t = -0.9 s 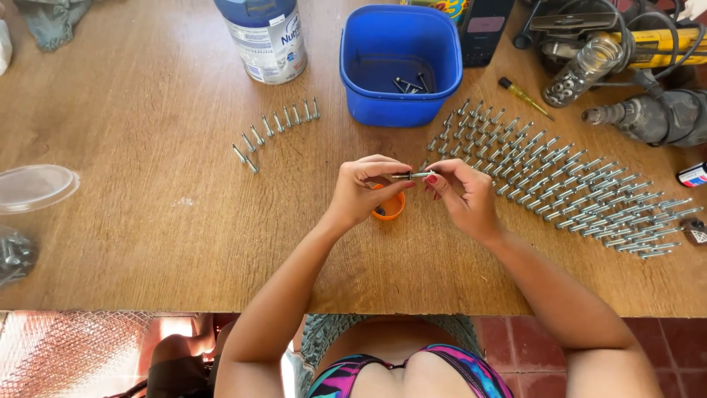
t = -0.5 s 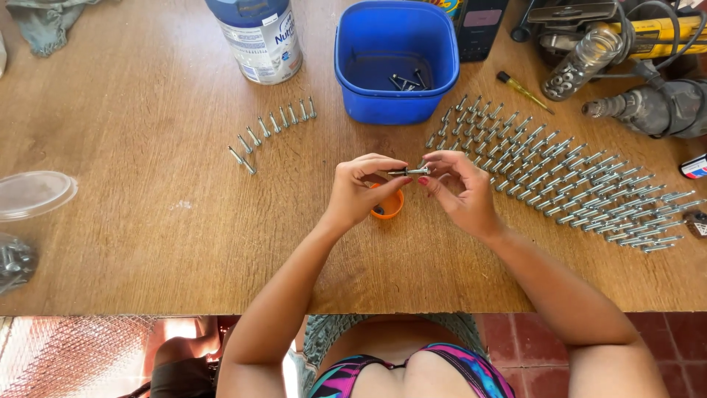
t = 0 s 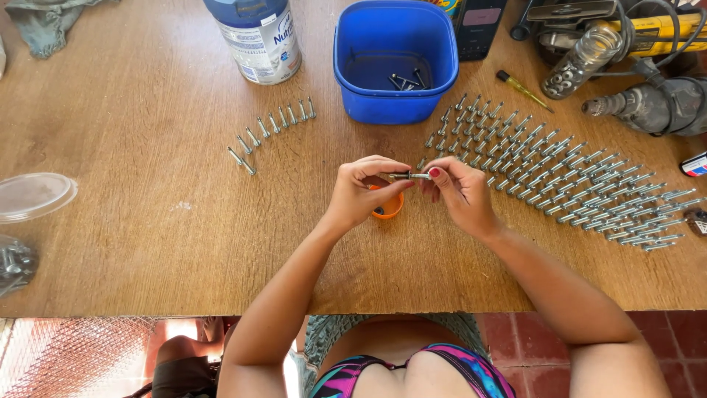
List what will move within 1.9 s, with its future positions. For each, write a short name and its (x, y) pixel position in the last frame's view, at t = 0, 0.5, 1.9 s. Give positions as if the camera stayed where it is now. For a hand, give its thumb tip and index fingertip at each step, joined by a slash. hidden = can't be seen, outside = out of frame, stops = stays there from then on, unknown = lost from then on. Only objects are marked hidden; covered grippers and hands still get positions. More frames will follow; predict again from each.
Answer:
right hand: (429, 167)/(424, 184) (427, 170)/(422, 181) (423, 176)/(423, 167)

